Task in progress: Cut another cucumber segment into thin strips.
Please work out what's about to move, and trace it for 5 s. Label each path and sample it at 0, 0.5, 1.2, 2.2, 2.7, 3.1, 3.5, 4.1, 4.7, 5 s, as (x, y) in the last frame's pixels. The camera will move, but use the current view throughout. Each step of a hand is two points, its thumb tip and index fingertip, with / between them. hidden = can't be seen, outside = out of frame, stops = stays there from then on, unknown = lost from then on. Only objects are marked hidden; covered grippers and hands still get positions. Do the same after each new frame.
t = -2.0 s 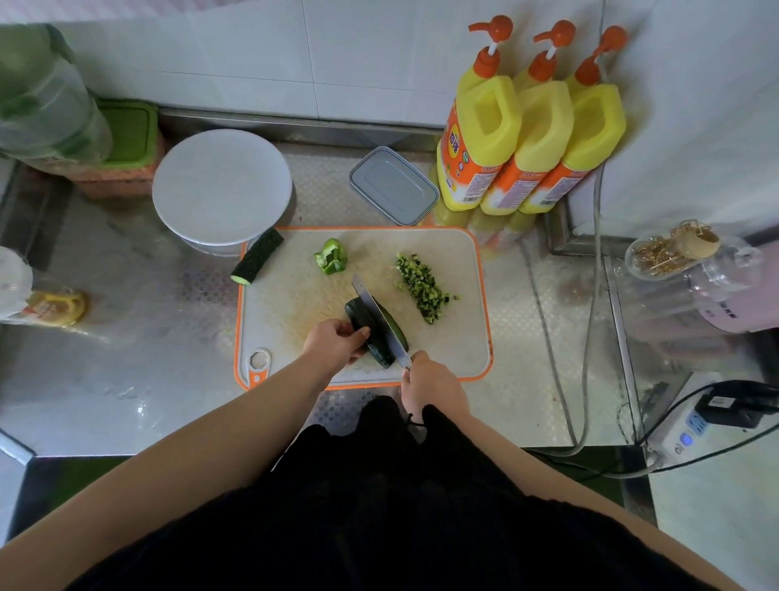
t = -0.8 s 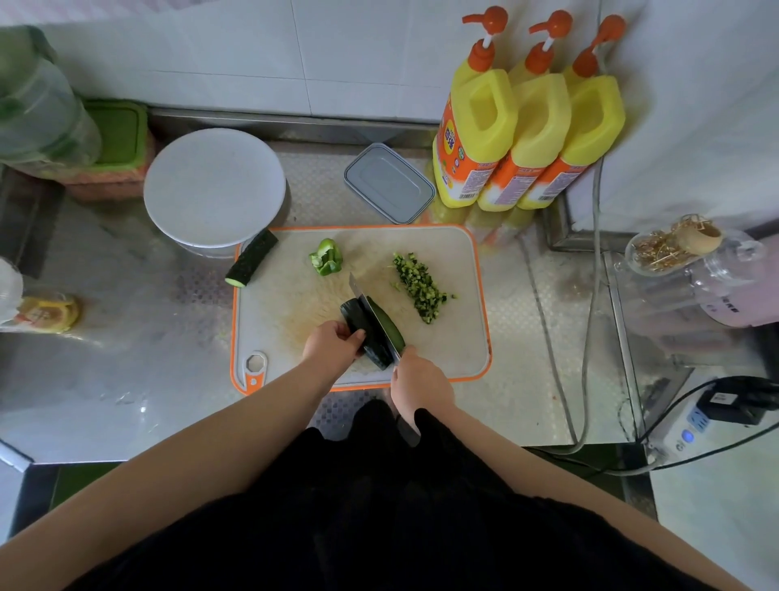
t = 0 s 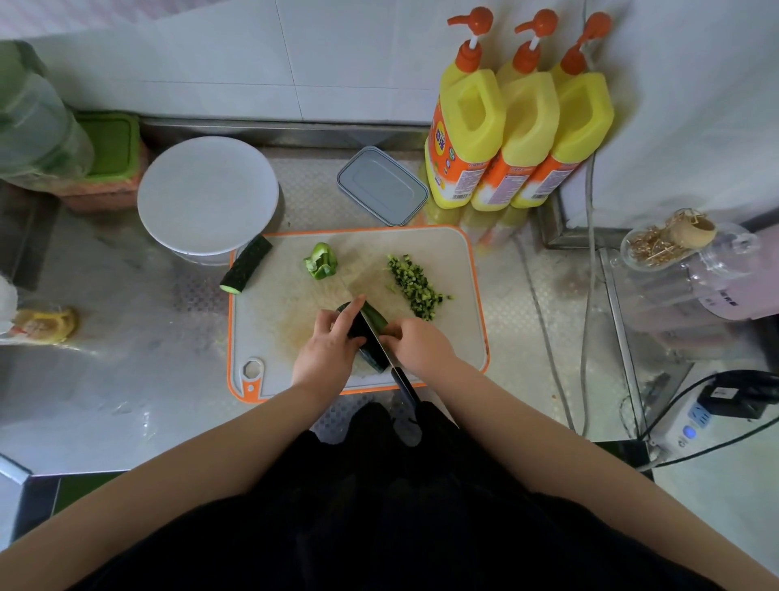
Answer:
steel cleaver with black handle: (382, 346) (380, 347) (382, 345) (374, 327) (371, 325) (369, 329) (367, 327) (372, 329) (366, 322) (378, 330)
left hand: (359, 336)/(357, 295) (360, 336)/(357, 296) (360, 333)/(358, 295) (362, 334)/(345, 340) (363, 337)/(358, 349) (362, 337)/(354, 348) stops
right hand: (378, 335)/(382, 338) (376, 336)/(378, 342) (385, 333)/(389, 338) (399, 375)/(402, 365) (394, 360)/(400, 358) (392, 365)/(399, 367) (390, 362)/(394, 363) (395, 372)/(402, 364) (399, 370)/(402, 354) (400, 367)/(407, 363)

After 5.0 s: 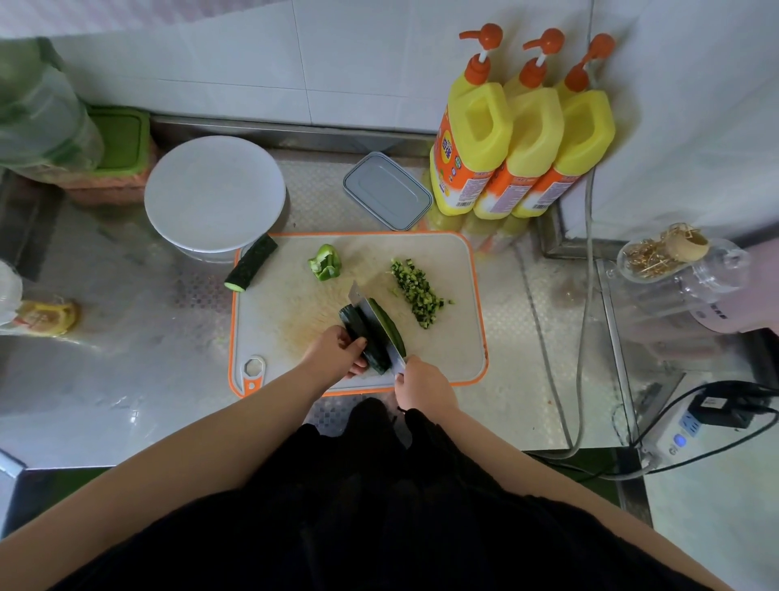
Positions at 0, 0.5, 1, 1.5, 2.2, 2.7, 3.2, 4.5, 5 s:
steel cleaver with black handle: (380, 331) (373, 330) (375, 331) (369, 327) (365, 327) (365, 330) (377, 331) (364, 326) (364, 326)

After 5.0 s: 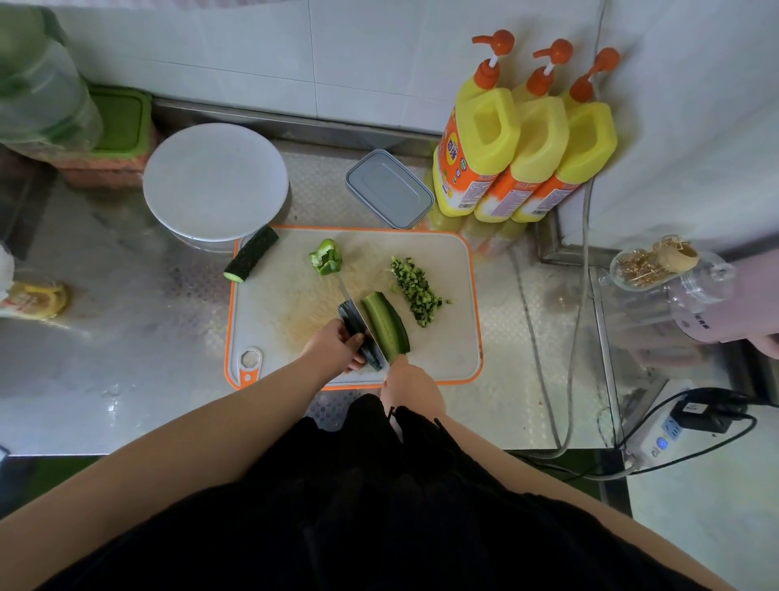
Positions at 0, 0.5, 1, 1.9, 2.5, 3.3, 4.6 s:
right hand: (389, 376)/(396, 363) (390, 376)/(395, 364) (394, 375)/(397, 364) (391, 372)/(393, 341) (388, 366)/(404, 334) (389, 359)/(398, 366) (390, 364)/(397, 367)

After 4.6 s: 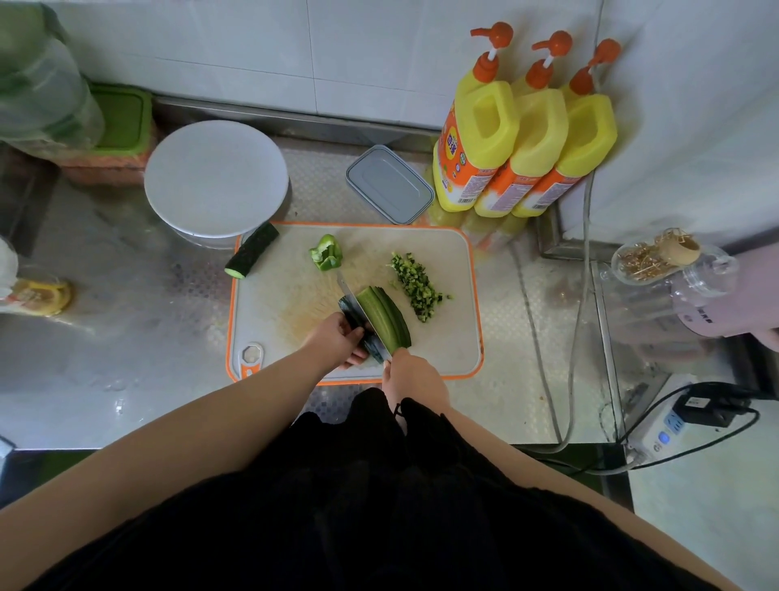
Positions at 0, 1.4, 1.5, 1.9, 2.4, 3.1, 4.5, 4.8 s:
steel cleaver with black handle: (364, 317) (365, 325) (364, 322) (373, 320) (389, 318) (411, 298) (366, 318) (360, 310)
right hand: (390, 358)/(398, 361) (390, 369)/(393, 362) (390, 366)/(394, 360) (390, 360)/(394, 341) (398, 352)/(417, 365) (425, 339)/(432, 352) (390, 353)/(399, 359) (386, 352)/(393, 358)

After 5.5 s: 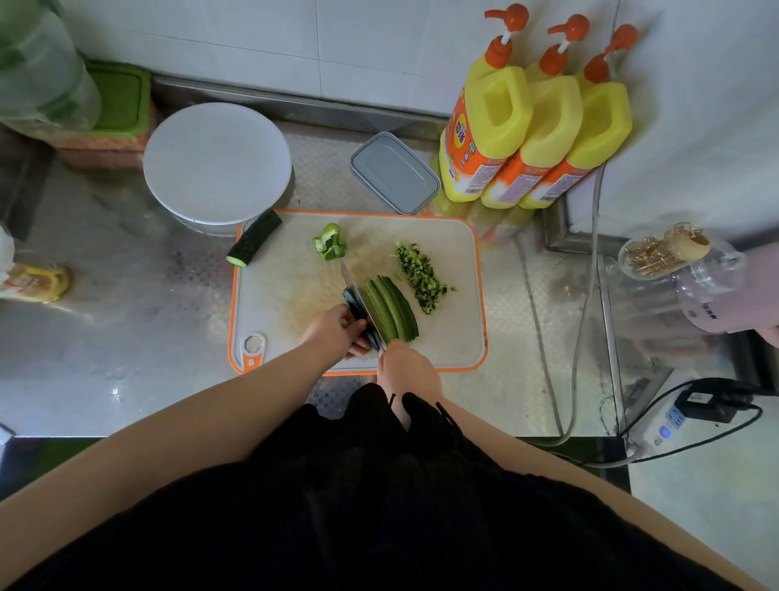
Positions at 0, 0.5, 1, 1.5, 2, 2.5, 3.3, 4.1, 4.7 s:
steel cleaver with black handle: (363, 308) (362, 310) (363, 304) (368, 310) (376, 316) (376, 313) (383, 306) (380, 307) (375, 304)
right hand: (386, 355)/(393, 354) (391, 360)/(391, 353) (393, 358)/(398, 330) (388, 361)/(391, 321) (396, 352)/(404, 357) (396, 349)/(403, 355) (401, 343)/(409, 352) (401, 341)/(410, 352) (394, 339)/(403, 348)

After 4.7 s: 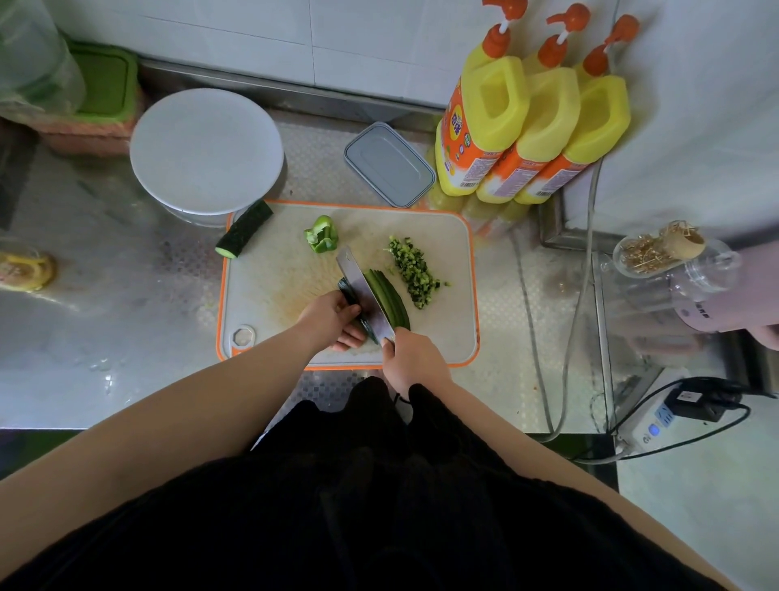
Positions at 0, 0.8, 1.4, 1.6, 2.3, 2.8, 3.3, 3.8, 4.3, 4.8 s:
steel cleaver with black handle: (366, 299) (359, 293) (360, 303) (356, 304) (354, 308) (371, 302) (381, 300) (383, 303) (394, 308) (397, 316)
left hand: (354, 306)/(355, 313) (353, 306)/(356, 312) (354, 307)/(351, 314) (351, 305)/(351, 314) (347, 311)/(343, 309) (355, 299)/(355, 310) (357, 301)/(354, 312) (356, 301)/(354, 310) (365, 321)/(350, 294) (368, 326)/(347, 282)
right hand: (385, 334)/(394, 343) (379, 331)/(387, 337) (380, 352)/(383, 350) (377, 354)/(382, 337) (367, 354)/(374, 318) (386, 338)/(394, 351) (396, 336)/(406, 351) (399, 337)/(407, 352) (404, 342)/(412, 359) (408, 354)/(418, 367)

